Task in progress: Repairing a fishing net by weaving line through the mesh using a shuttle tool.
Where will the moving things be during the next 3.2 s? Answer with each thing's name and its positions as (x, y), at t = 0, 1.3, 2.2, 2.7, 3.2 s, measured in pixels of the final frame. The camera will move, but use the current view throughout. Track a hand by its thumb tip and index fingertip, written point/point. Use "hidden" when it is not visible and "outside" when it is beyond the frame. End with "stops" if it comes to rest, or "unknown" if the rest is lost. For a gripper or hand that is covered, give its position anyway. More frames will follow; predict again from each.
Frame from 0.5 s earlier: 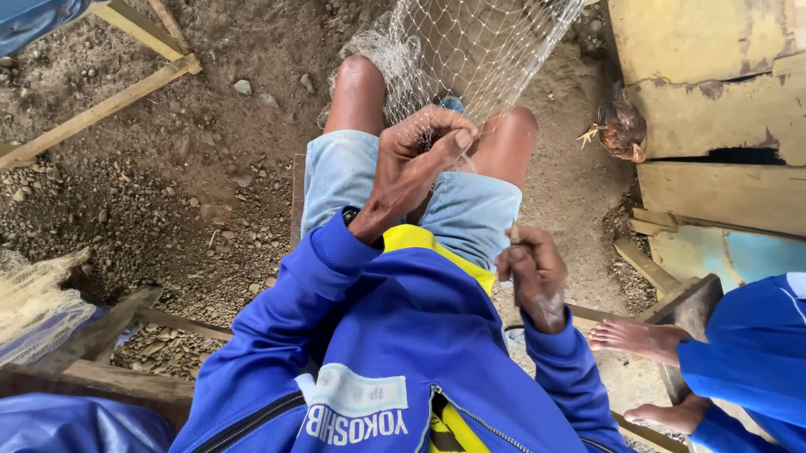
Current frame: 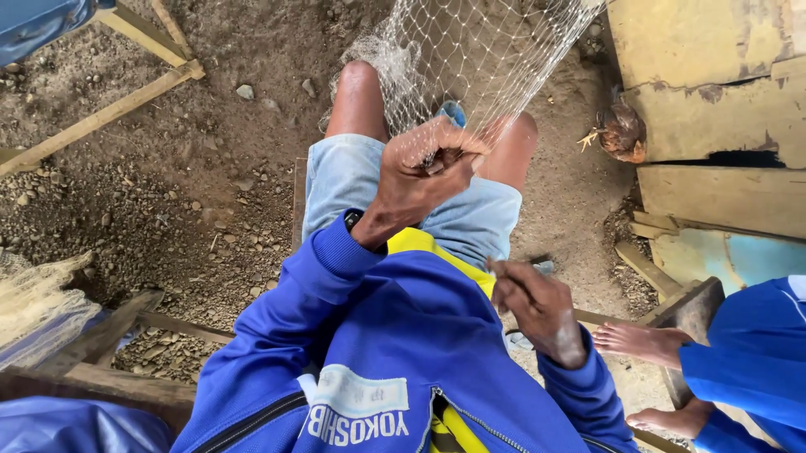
white fishing net: (472, 63) (468, 44) (469, 44) (473, 49) (428, 18)
thin wooden net shuttle: (495, 277) hidden (482, 266) (577, 253) hidden
left hand: (479, 157)/(487, 143) (493, 140)/(484, 143) (492, 131)/(488, 130) (482, 140)/(488, 126) (438, 96)/(453, 90)
right hand: (501, 287)/(489, 266) (531, 120)/(523, 113) (498, 304)/(504, 302) (584, 274)/(548, 271) (641, 248)/(611, 237)

